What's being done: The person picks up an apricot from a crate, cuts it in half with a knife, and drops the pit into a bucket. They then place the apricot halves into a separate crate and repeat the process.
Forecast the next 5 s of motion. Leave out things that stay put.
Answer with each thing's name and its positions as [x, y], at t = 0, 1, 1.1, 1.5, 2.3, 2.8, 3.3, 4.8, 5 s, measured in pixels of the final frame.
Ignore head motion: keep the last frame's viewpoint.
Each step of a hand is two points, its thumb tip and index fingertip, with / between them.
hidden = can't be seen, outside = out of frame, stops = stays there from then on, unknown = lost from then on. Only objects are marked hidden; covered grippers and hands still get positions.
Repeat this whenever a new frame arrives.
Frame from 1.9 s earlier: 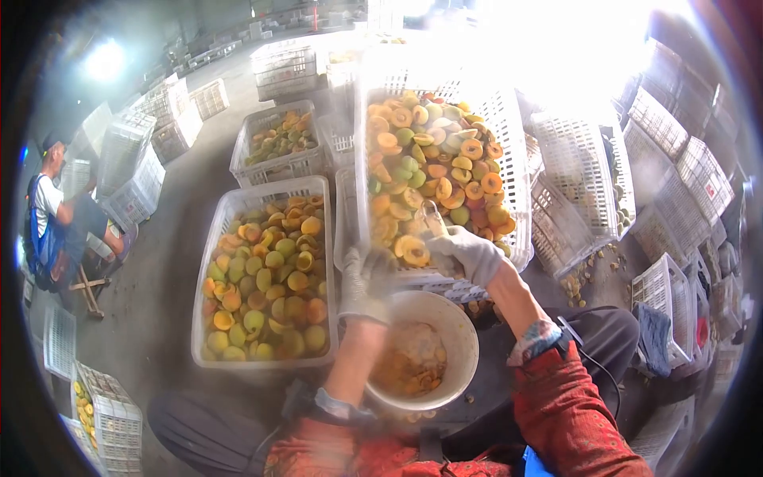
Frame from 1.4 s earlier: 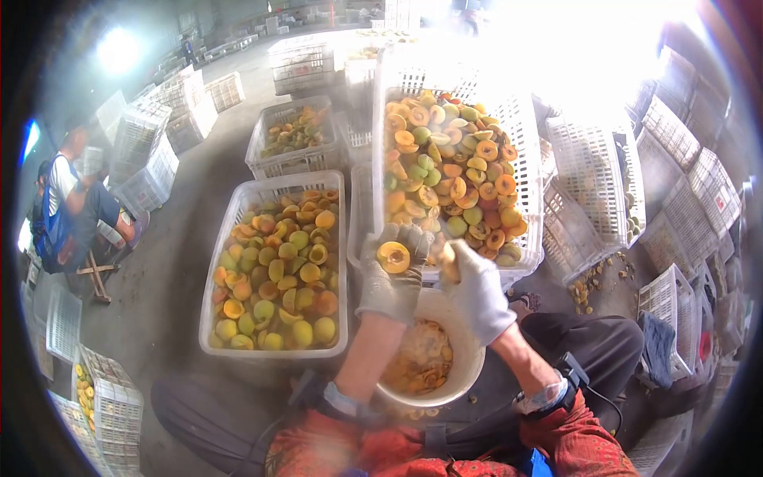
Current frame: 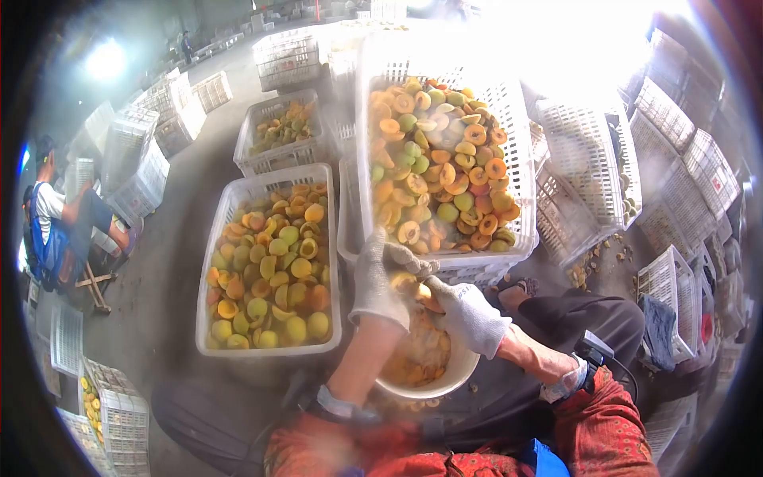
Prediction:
wooden-handled pitting knife: [427, 297] hidden hidden hidden [413, 185] [390, 265] [433, 266] [409, 299] [409, 310]
orange apricot half: hidden hidden hidden hidden [357, 244] [359, 245] [393, 235] [388, 272] [386, 284]
left hand: [376, 229]/[401, 252] [279, 224]/[302, 216] [309, 227]/[323, 220] [347, 233]/[353, 229] [333, 225]/[359, 223] [325, 219]/[363, 221] [367, 210]/[393, 199] [378, 211]/[408, 248] [363, 213]/[401, 253]
right hand: [431, 310]/[428, 283] [433, 243]/[437, 234] [423, 224]/[431, 216] [417, 225]/[428, 218] [402, 221]/[400, 203] [386, 302]/[385, 286] [426, 281]/[430, 264] [404, 325]/[406, 299] [403, 335]/[404, 311]

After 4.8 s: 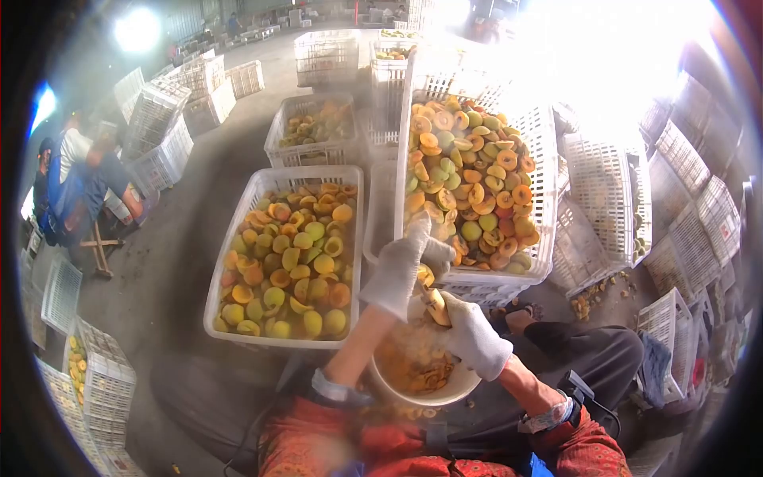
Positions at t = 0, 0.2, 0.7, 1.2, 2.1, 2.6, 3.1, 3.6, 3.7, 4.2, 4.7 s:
wooden-handled pitting knife: [435, 305] [435, 315] [436, 311] [428, 359] [437, 234] [486, 221] [455, 277] [437, 282] [436, 282] [433, 282] hidden
orange apricot half: hidden hidden hidden hidden hidden hidden [427, 261] [423, 267] [421, 268] [433, 266] [512, 329]
left hand: [423, 219]/[444, 257] [410, 217]/[438, 260] [399, 235]/[434, 260] [388, 239]/[410, 222] [401, 246]/[411, 246] [415, 253]/[430, 250] [408, 234]/[430, 235] [401, 234]/[433, 251] [399, 235]/[430, 253] [419, 230]/[439, 233] [493, 249]/[509, 285]
right hand: [428, 330]/[432, 305] [426, 338]/[430, 317] [436, 327]/[443, 317] [447, 382]/[434, 372] [435, 241]/[442, 236] [467, 225]/[468, 226] [453, 283]/[456, 260] [439, 293]/[441, 264] [438, 291]/[441, 264] [442, 297]/[448, 282] [466, 337]/[462, 320]

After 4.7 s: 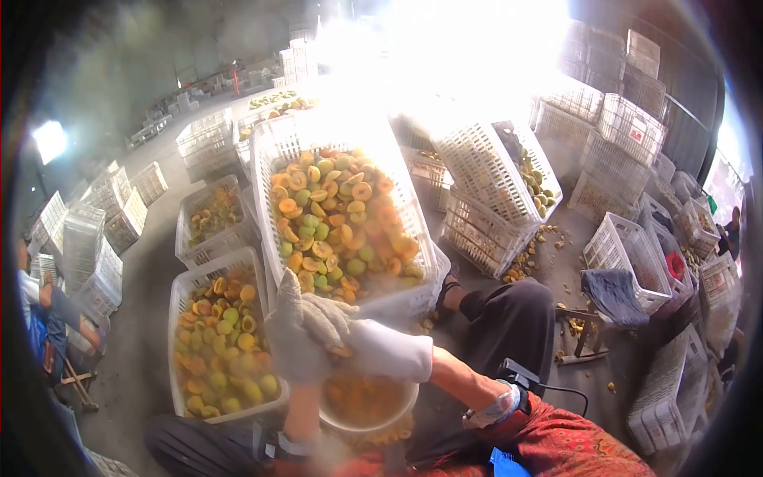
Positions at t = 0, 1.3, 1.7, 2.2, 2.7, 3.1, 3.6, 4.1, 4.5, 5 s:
wooden-handled pitting knife: hidden hidden [332, 260] [325, 298] [318, 305] [325, 317] [338, 329] [359, 325] hidden hidden
red-blushed apricot half: hidden hidden [293, 285] [282, 282] [277, 285] [290, 290] [296, 298] [330, 325] [207, 291] hidden
left hand: [288, 297]/[324, 317] [269, 271]/[277, 266] [293, 272]/[308, 266] [284, 282]/[304, 273] [282, 283]/[301, 277] [293, 285]/[305, 282] [296, 283]/[322, 289] [334, 308]/[343, 315] [208, 295]/[223, 282] [290, 281]/[307, 274]
right hand: [344, 365]/[339, 351] [337, 236]/[342, 231] [324, 277]/[323, 266] [328, 312]/[324, 291] [326, 318]/[318, 297] [327, 330]/[324, 313] [334, 338]/[329, 322] [389, 356]/[383, 352] [369, 265]/[364, 256] [355, 237]/[360, 239]

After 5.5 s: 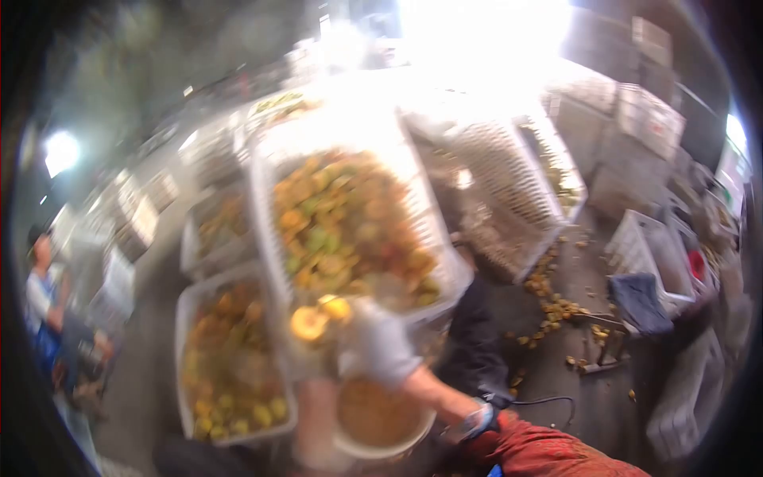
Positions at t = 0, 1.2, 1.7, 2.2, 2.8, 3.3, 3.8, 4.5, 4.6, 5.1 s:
wooden-handled pitting knife: hidden [331, 355] [331, 357] [345, 359] hidden hidden hidden hidden [346, 329] [325, 345]
orange apricot half: [309, 322] [301, 345] [303, 350] [316, 348] [345, 372] hidden hidden hidden hidden hidden
left hand: [297, 307]/[313, 294] [312, 334]/[299, 308] [274, 321]/[311, 320] [288, 310]/[328, 315] [349, 352]/[351, 350] [207, 335]/[213, 324] [271, 326]/[283, 316] [291, 321]/[314, 317] [280, 325]/[303, 320] [265, 323]/[292, 313]
right hand: [339, 328]/[336, 306] [326, 366]/[328, 351] [326, 375]/[324, 342] [338, 374]/[339, 363] [368, 396]/[352, 381] [397, 304]/[391, 294] [394, 236]/[400, 234] [325, 329]/[319, 319] [337, 335]/[337, 317] [328, 358]/[324, 336]

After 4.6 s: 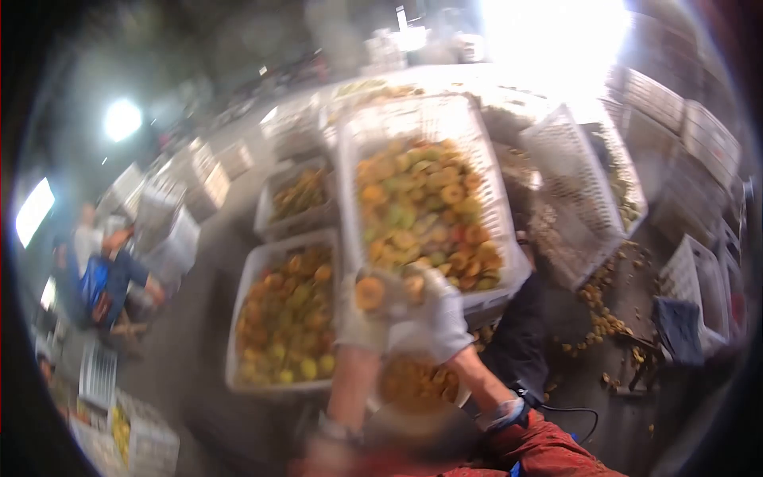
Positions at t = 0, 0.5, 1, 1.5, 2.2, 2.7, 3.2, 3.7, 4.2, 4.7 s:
wooden-handled pitting knife: [414, 287] [392, 300] [396, 303] [389, 315] [396, 333] [409, 331] [413, 344] [409, 326] [404, 306] [399, 285]
orange apricot half: [370, 292] [373, 285] [377, 297] [374, 304] [385, 324] [396, 315] [406, 335] [306, 279] hidden hidden
left hand: [354, 276]/[376, 274] [345, 267]/[370, 263] [354, 268]/[378, 282] [353, 274]/[371, 293] [357, 282]/[380, 298] [370, 281]/[395, 301] [381, 290]/[398, 316] [292, 278]/[309, 269] [356, 284]/[370, 281] [347, 274]/[361, 264]
right hand: [405, 292]/[408, 276] [392, 312]/[393, 291] [391, 316]/[398, 312] [400, 334]/[397, 313] [397, 351]/[398, 346] [406, 347]/[413, 351] [417, 355]/[411, 348] [444, 364]/[439, 360] [425, 270]/[429, 265] [391, 291]/[394, 276]

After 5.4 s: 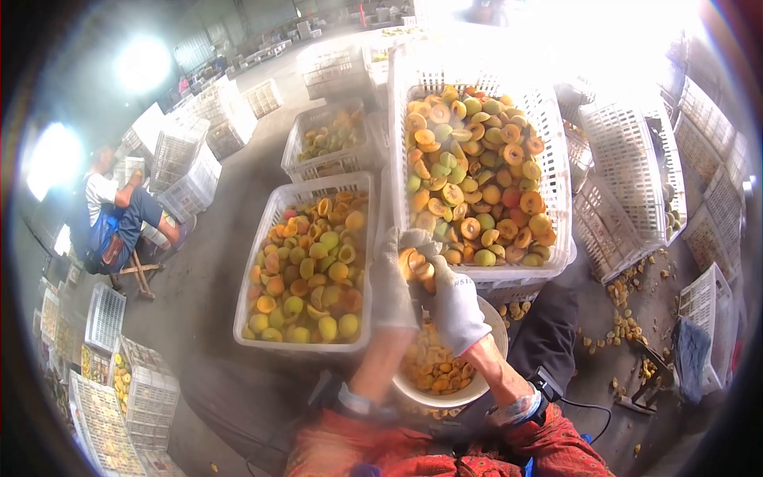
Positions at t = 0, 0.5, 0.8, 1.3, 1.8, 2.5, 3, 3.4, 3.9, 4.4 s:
wooden-handled pitting knife: [426, 275] [431, 268] [420, 275] [414, 285] [410, 288] [418, 290] [423, 297] stops
orange apricot half: [410, 262] [412, 255] [398, 268] [393, 269] [389, 276] [401, 279] [410, 286] [418, 286] stops
left hand: [394, 235]/[417, 234] [395, 233]/[419, 230] [368, 230]/[391, 252] [357, 230]/[383, 257] [359, 228]/[385, 265] [377, 238]/[395, 267] [390, 244]/[407, 271] [400, 244]/[419, 267] [401, 246]/[423, 270] [401, 247]/[419, 261]
right hand: [423, 291]/[426, 267] [424, 280]/[430, 266] [408, 287]/[419, 262] [410, 301]/[416, 282] [402, 300]/[407, 280] [428, 302]/[423, 282] [427, 313]/[422, 286] [442, 309]/[434, 286] [423, 315]/[424, 295] [422, 310]/[425, 294]

